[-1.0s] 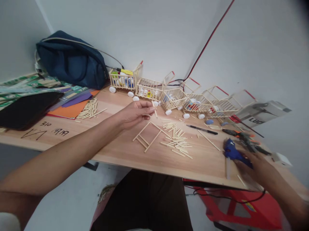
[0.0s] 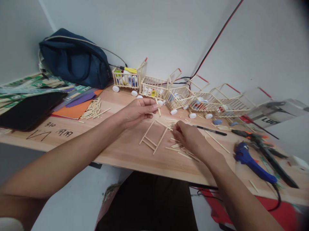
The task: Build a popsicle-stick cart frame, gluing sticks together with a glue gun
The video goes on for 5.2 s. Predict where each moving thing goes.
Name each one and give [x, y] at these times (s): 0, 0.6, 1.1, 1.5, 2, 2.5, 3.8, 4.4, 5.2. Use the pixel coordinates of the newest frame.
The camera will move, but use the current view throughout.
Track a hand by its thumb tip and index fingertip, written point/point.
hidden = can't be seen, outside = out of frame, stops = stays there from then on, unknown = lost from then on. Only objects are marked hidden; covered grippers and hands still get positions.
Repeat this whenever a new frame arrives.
glued wooden stick frame: [155, 135] [170, 131] [168, 131] [163, 124] [166, 113] [171, 112] [174, 116] stops
short wooden stick: [158, 108] [159, 109] [162, 113] [157, 104] [153, 98] [155, 100] [161, 115] stops
left hand: [162, 107]/[157, 110] [161, 107]/[159, 110] [165, 111]/[162, 115] [161, 103]/[157, 106] [156, 99]/[154, 101] [158, 100]/[154, 100] [165, 115]/[159, 116] [165, 117]/[159, 118] [162, 117]/[157, 119]
right hand: [176, 131]/[175, 134] [180, 111]/[180, 117] [174, 110]/[173, 114] [174, 119]/[168, 121] [176, 116]/[173, 122] [183, 113]/[176, 114] [184, 109]/[180, 118] stops

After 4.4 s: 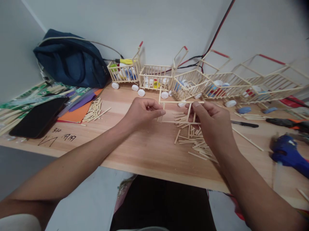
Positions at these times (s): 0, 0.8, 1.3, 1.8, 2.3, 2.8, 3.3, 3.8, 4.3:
glued wooden stick frame: [177, 112] [176, 112] [173, 112] [173, 112] [173, 112] [172, 112] stops
left hand: [168, 113]/[162, 114] [165, 112]/[159, 116] [163, 110]/[157, 114] [161, 110]/[156, 113] stops
right hand: [193, 101]/[188, 112] [191, 102]/[186, 113] [189, 103]/[183, 112] [188, 104]/[183, 113] [189, 104]/[184, 112] [187, 104]/[182, 110] [187, 105]/[183, 109] [185, 106]/[182, 111] [184, 107]/[181, 110]

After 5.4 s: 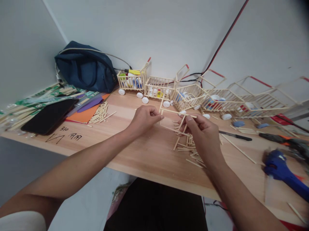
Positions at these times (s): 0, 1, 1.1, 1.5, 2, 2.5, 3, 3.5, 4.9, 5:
glued wooden stick frame: [172, 120] [173, 121] [173, 121] [173, 120] [174, 120] [175, 119] [173, 120] [172, 119] [181, 113] [183, 111]
short wooden stick: [161, 117] [161, 118] [162, 118] [162, 118] [162, 117] [164, 116] [161, 117] [161, 117] [169, 110] [172, 108]
left hand: [163, 117]/[158, 120] [163, 118]/[158, 120] [163, 118]/[158, 120] [163, 118]/[158, 120] [164, 113]/[156, 118] [162, 107]/[159, 113] [167, 116]/[159, 120] [167, 116]/[161, 120] [164, 106]/[162, 112] [164, 108]/[162, 113]
right hand: [186, 116]/[182, 119] [186, 116]/[181, 120] [186, 116]/[181, 120] [186, 116]/[182, 120] [189, 115]/[183, 120] [192, 115]/[185, 119] [189, 116]/[183, 119] [190, 116]/[183, 118] [198, 112]/[191, 113] [200, 111]/[194, 112]

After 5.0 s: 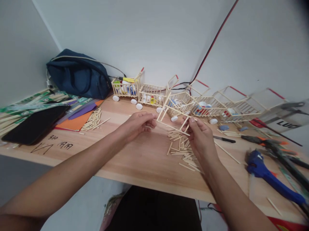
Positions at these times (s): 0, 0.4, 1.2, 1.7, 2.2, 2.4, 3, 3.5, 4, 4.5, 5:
glued wooden stick frame: [175, 117] [173, 118] [167, 123] stops
short wooden stick: [164, 114] [163, 112] [155, 120] stops
left hand: [158, 115]/[156, 120] [165, 128]/[164, 127] [161, 120]/[157, 121] [159, 119]/[154, 123] [158, 119]/[156, 122] [156, 117]/[153, 121] [159, 123]/[154, 127] [159, 123]/[154, 127] [158, 119]/[157, 124] [157, 115]/[155, 114] [160, 124]/[158, 118]
right hand: [190, 118]/[184, 118] [188, 117]/[183, 117] [182, 120]/[176, 120] stops

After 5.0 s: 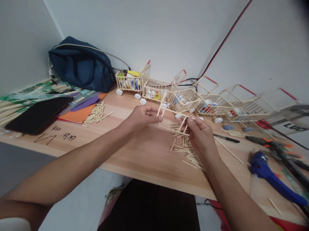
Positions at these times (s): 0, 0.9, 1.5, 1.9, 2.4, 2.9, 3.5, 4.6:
left hand: [165, 120]/[163, 114] [165, 120]/[162, 114] [165, 117]/[161, 119] [165, 117]/[160, 120] [157, 102]/[159, 111] [165, 114]/[161, 119] [166, 119]/[161, 121] [166, 117]/[160, 120]
right hand: [188, 117]/[182, 119] [188, 118]/[182, 120] [187, 118]/[181, 120] [187, 118]/[181, 120] [189, 117]/[183, 119] [190, 116]/[183, 120] [182, 120]/[175, 121] [178, 122]/[174, 128]

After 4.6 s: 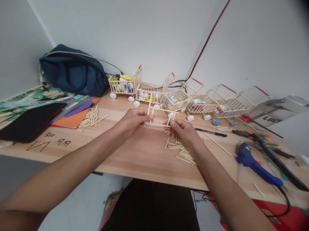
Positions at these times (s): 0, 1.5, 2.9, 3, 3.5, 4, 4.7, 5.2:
left hand: [158, 116]/[153, 120] [157, 117]/[153, 120] [157, 119]/[153, 121] [158, 120]/[153, 122] [158, 120]/[152, 122] [158, 120]/[152, 122] [155, 115]/[154, 118] [151, 110]/[152, 113]

